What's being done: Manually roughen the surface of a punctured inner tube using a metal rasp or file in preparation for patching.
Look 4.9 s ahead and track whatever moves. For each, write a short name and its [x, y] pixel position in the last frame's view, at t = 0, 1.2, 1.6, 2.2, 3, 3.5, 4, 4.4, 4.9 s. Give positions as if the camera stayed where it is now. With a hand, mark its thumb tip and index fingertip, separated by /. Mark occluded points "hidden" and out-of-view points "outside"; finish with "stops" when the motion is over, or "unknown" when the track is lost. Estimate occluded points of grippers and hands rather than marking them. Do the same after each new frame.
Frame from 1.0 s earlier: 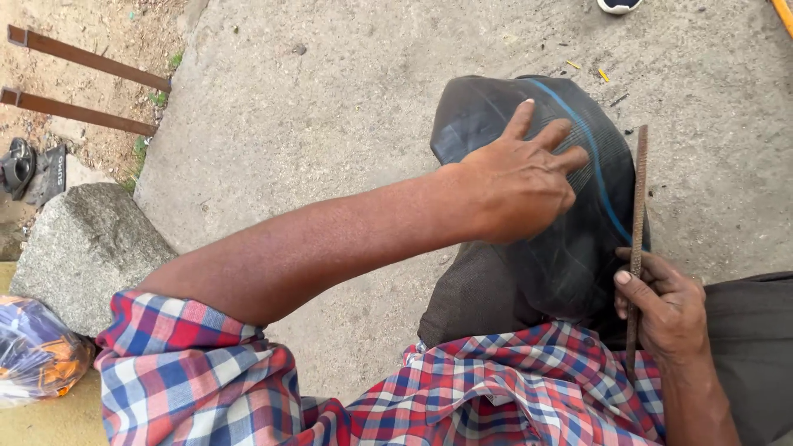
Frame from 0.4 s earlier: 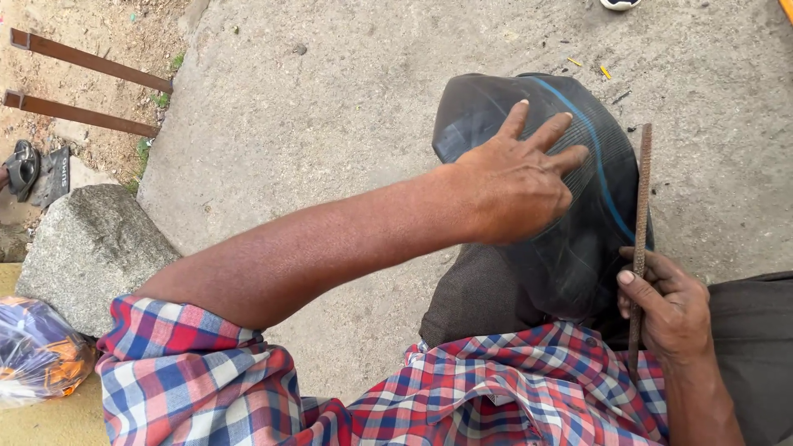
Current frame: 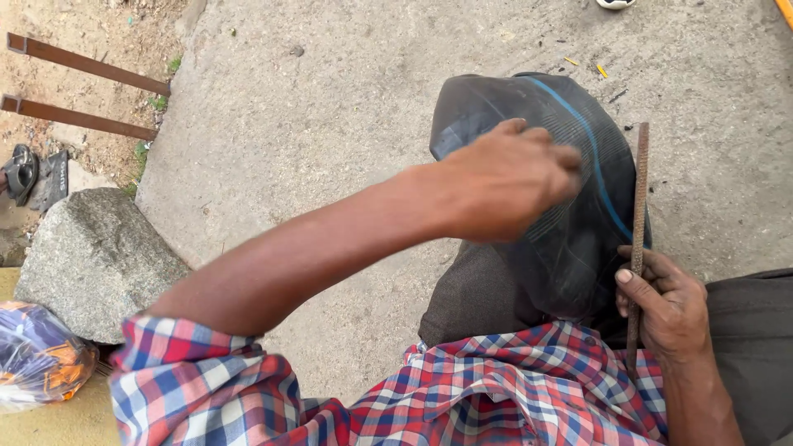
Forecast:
black rubber inner tube with blue stripe: [572, 198] [527, 173] [527, 168] [525, 166] [521, 169] stops
rusty metal rasp: [638, 242] [626, 236] [581, 235] [585, 245] [553, 154] [559, 152] [590, 164] [524, 150] [567, 149]
left hand: [524, 189]/[536, 198] [512, 234]/[507, 206] [517, 243]/[518, 219] [522, 247]/[522, 239] [521, 232]/[525, 213] stops
right hand: [621, 271]/[622, 250] [617, 262]/[626, 234] [589, 270]/[594, 234] [599, 293]/[603, 250] [577, 229]/[581, 186] [577, 213]/[580, 172] [588, 212]/[594, 170] [560, 201]/[565, 159] [566, 215]/[571, 177]

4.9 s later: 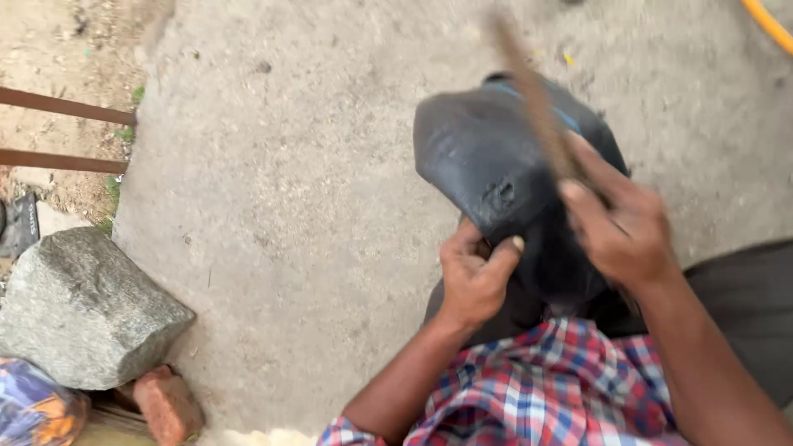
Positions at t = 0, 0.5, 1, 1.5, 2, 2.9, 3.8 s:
rusty metal rasp: [555, 149] [576, 168] [593, 190] [585, 206] [566, 235] [591, 166] [575, 222]
left hand: [514, 241]/[517, 214] [510, 243]/[515, 215] [512, 244]/[518, 220] [506, 244]/[511, 224] [511, 240]/[518, 221] [510, 248]/[512, 218] [493, 243]/[500, 211]
right hand: [562, 216]/[562, 176] [578, 211]/[579, 167] [584, 273]/[585, 235] [589, 245]/[591, 203] [590, 253]/[590, 211] [607, 222]/[611, 176] [595, 261]/[594, 220]

